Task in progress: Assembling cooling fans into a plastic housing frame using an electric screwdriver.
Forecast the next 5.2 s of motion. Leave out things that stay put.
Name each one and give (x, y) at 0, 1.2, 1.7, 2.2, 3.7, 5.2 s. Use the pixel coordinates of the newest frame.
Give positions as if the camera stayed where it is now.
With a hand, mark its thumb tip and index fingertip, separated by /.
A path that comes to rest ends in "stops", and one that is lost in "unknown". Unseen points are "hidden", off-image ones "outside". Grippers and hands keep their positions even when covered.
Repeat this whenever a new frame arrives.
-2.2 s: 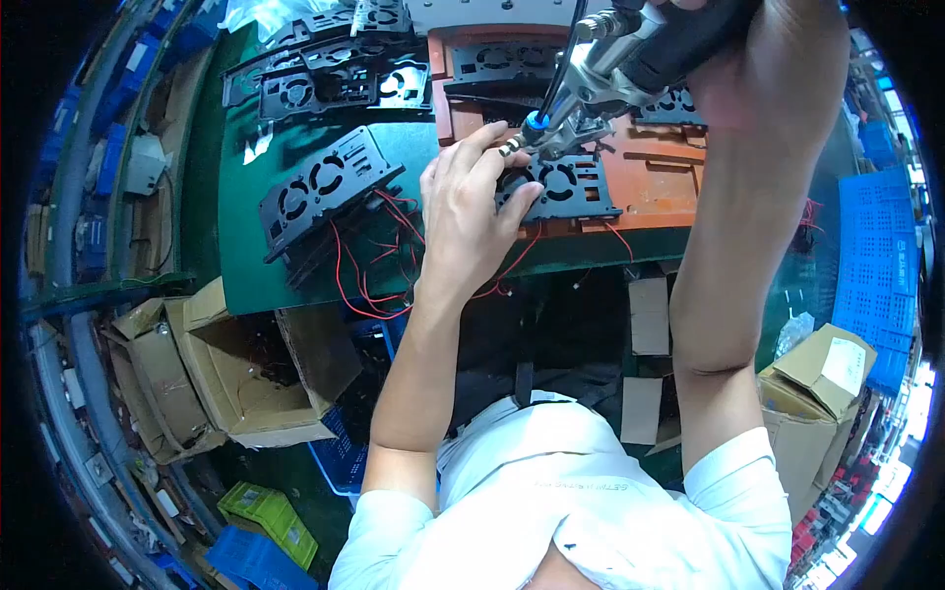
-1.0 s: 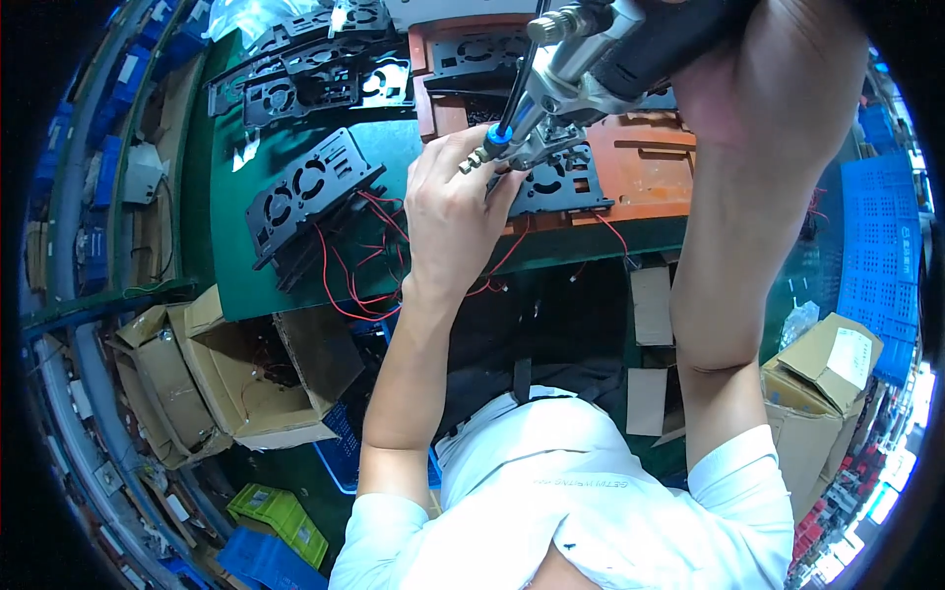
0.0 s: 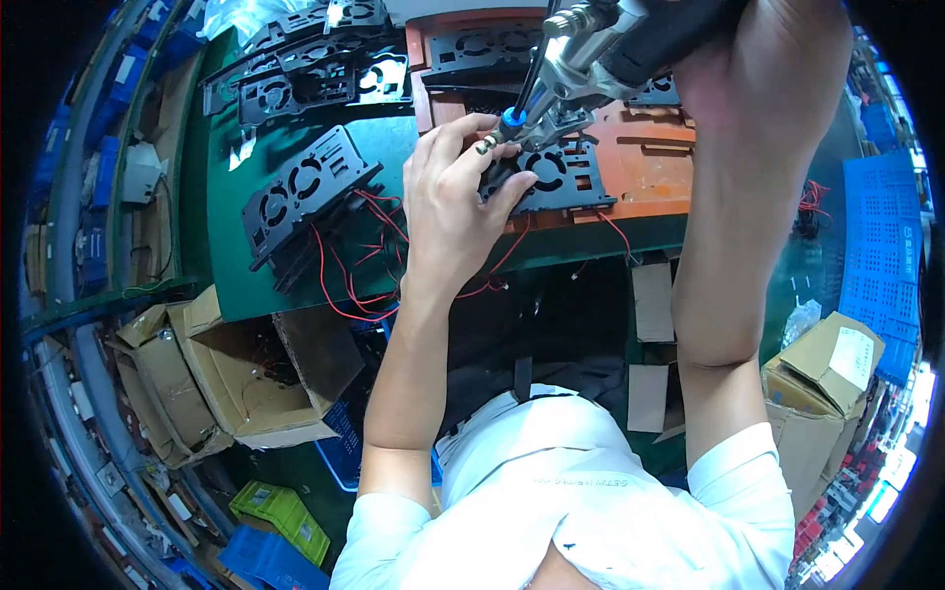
electric screwdriver with screw feeder: (608, 56) hidden (560, 120) (545, 119) hidden hidden
black housing frame with fans and red wires: (543, 177) (543, 177) (543, 177) (543, 177) (301, 147) (334, 159)
left hand: (523, 183)/(504, 155) (507, 211)/(477, 157) (509, 213)/(479, 182) (509, 214)/(484, 190) (312, 199)/(272, 135) (374, 223)/(313, 143)

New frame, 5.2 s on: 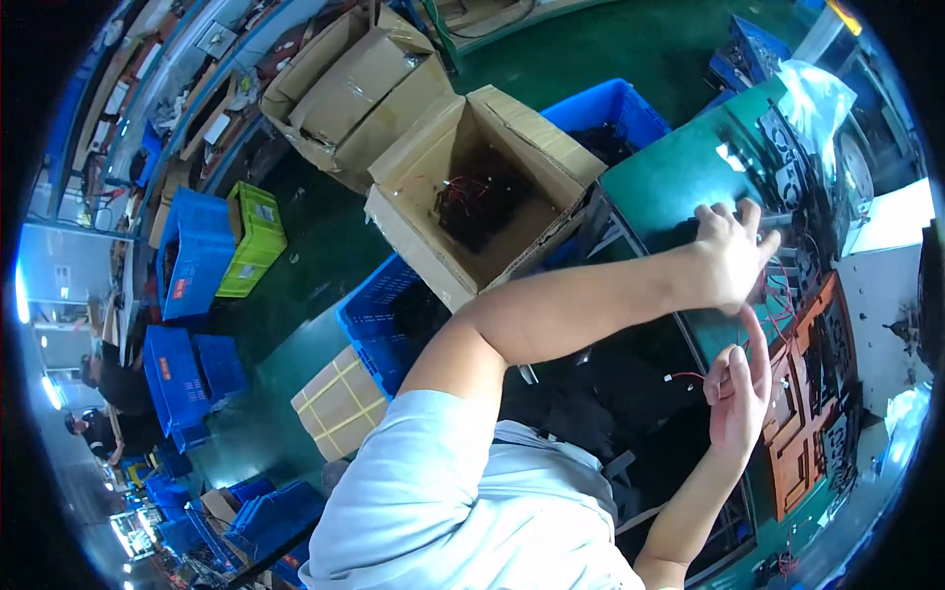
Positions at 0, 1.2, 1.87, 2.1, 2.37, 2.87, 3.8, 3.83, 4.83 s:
black housing frame with fans and red wires: (746, 248) (506, 200) hidden hidden hidden hidden hidden hidden hidden
stack of black housings with fans and red wires: (723, 243) (501, 214) hidden hidden hidden hidden hidden hidden hidden
left hand: (726, 310)/(763, 235) (526, 238)/(524, 204) (467, 78)/(477, 77) (708, 65)/(718, 71) outside (778, 116)/(776, 110) (795, 300)/(794, 302) (774, 338)/(773, 339) (747, 456)/(766, 425)
right hand: (737, 343)/(742, 310) (769, 385)/(765, 364) (700, 400)/(716, 346) (648, 321)/(672, 253) (633, 335)/(589, 299) (837, 521)/(844, 522) unknown

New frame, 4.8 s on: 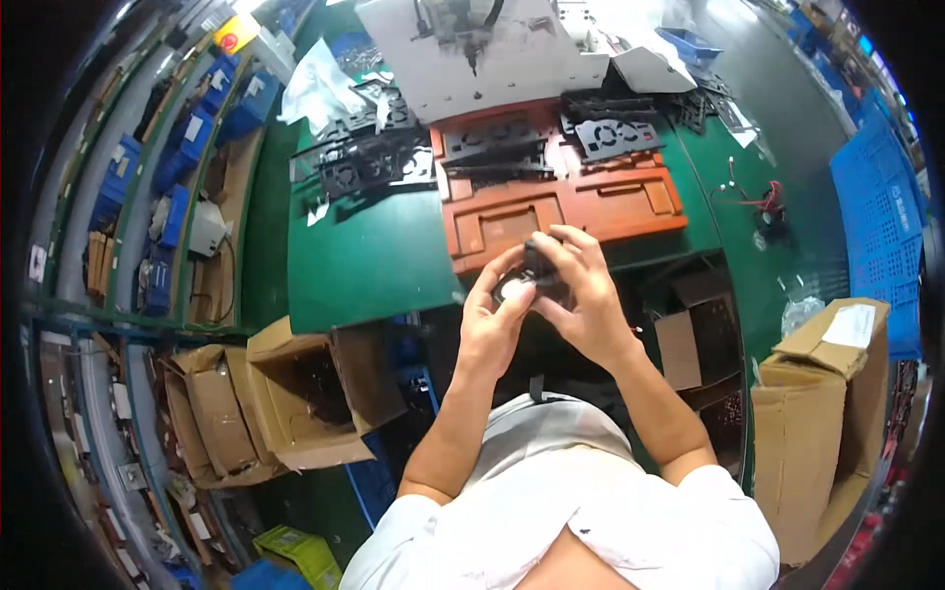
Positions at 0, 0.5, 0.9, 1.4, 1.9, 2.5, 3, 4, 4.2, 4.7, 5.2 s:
small black cooling fan: (515, 288) (494, 277) (495, 246) (497, 237) (501, 231) (488, 228) stops
small black cooling fan: (542, 264) (533, 237) (561, 222) (542, 236) (527, 224) stops
black plastic housing frame: (489, 139) (489, 139) (489, 139) (489, 139) (489, 139) (489, 139) (489, 139) (497, 132) (492, 132) (485, 133) (494, 163)
left hand: (526, 295)/(519, 257) (509, 293)/(501, 248) (504, 267)/(503, 242) (503, 251)/(503, 224) (502, 250)/(508, 217) (496, 251)/(508, 227) (486, 212)/(489, 186) (483, 160)/(471, 97) (474, 159)/(459, 95) (463, 165)/(450, 102) (469, 203)/(457, 132)
right hand: (539, 309)/(533, 254) (538, 259)/(532, 213) (543, 240)/(547, 202) (545, 257)/(536, 218) (528, 244)/(516, 209) (521, 243)/(512, 212) (509, 293)/(508, 258) (424, 330)/(409, 304) (419, 350)/(383, 366) (425, 368)/(391, 412) (428, 347)/(403, 343)

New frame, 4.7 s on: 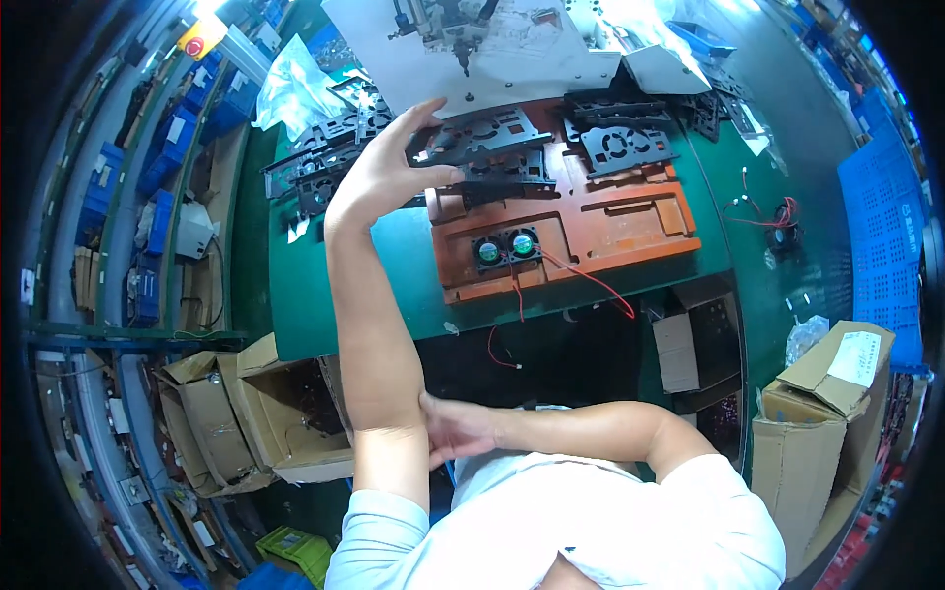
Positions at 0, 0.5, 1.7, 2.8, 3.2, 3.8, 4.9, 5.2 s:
black plastic housing frame: (481, 137) (492, 175) (510, 237) (546, 216) (514, 255) (515, 255) (521, 231) (519, 253)
left hand: (456, 176)/(439, 100) (463, 224)/(448, 138) (491, 295)/(474, 239) (584, 459)/(607, 445) (503, 285)/(471, 226) (550, 497)/(609, 485) (536, 316)/(520, 272) (522, 285)/(502, 229)
right hand: (419, 396)/(386, 435) (422, 380)/(395, 368) (546, 278)/(569, 215) (575, 254)/(587, 188) (552, 280)/(546, 215) (549, 279)/(548, 214) (554, 263)/(559, 200) (545, 278)/(545, 221)

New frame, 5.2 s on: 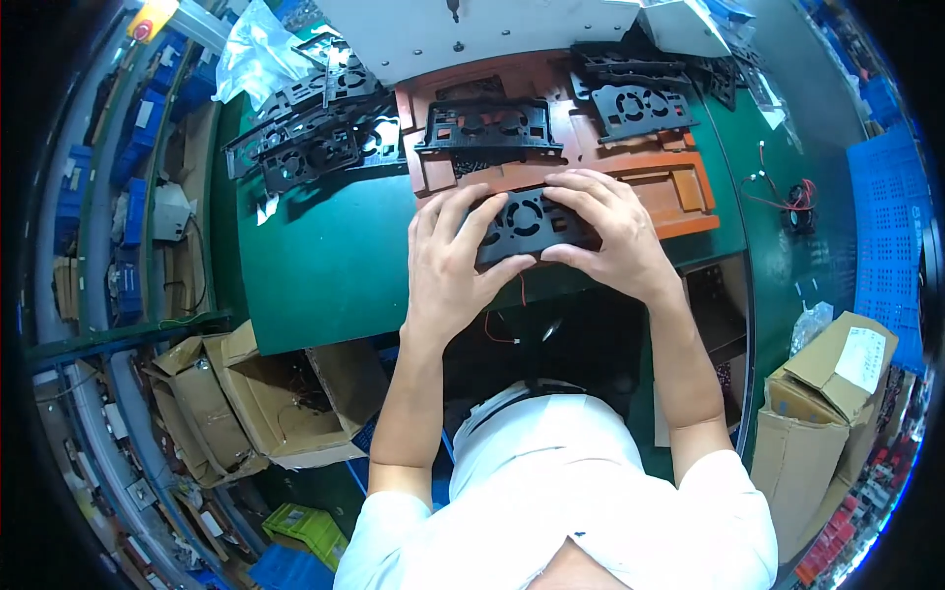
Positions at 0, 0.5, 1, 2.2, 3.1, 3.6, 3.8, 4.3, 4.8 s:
electric screwdriver with screw feeder: hidden hidden hidden outside (592, 113) (589, 123) (581, 124) (569, 144) (678, 79)
left hand: (523, 260)/(500, 198) (531, 260)/(493, 194) (531, 260)/(501, 196) (531, 254)/(518, 213) (526, 254)/(518, 214) (527, 255)/(518, 214) (525, 254)/(516, 214) (525, 255)/(516, 216) (516, 247)/(503, 218)

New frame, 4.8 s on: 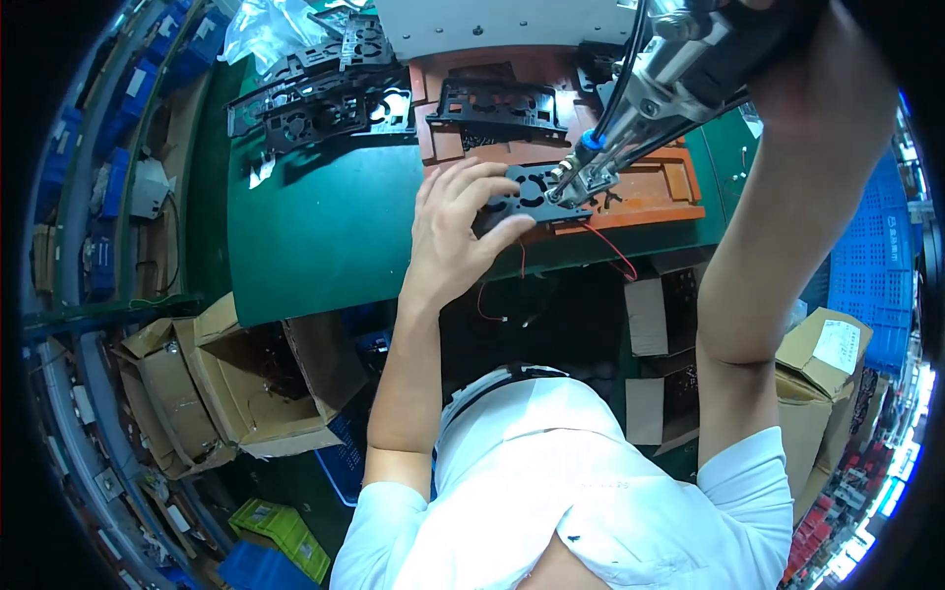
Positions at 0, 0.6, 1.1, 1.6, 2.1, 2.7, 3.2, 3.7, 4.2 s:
electric screwdriver with screw feeder: (694, 71) (585, 145) (554, 155) (731, 44) (555, 94) (557, 98) (531, 104) (624, 62) (505, 150)
left hand: (519, 220)/(508, 192) (522, 228)/(507, 196) (521, 230)/(507, 180) (517, 210)/(508, 170) (510, 204)/(495, 179) (514, 204)/(498, 178) (511, 216)/(488, 177) (504, 225)/(481, 190) (499, 230)/(480, 216)

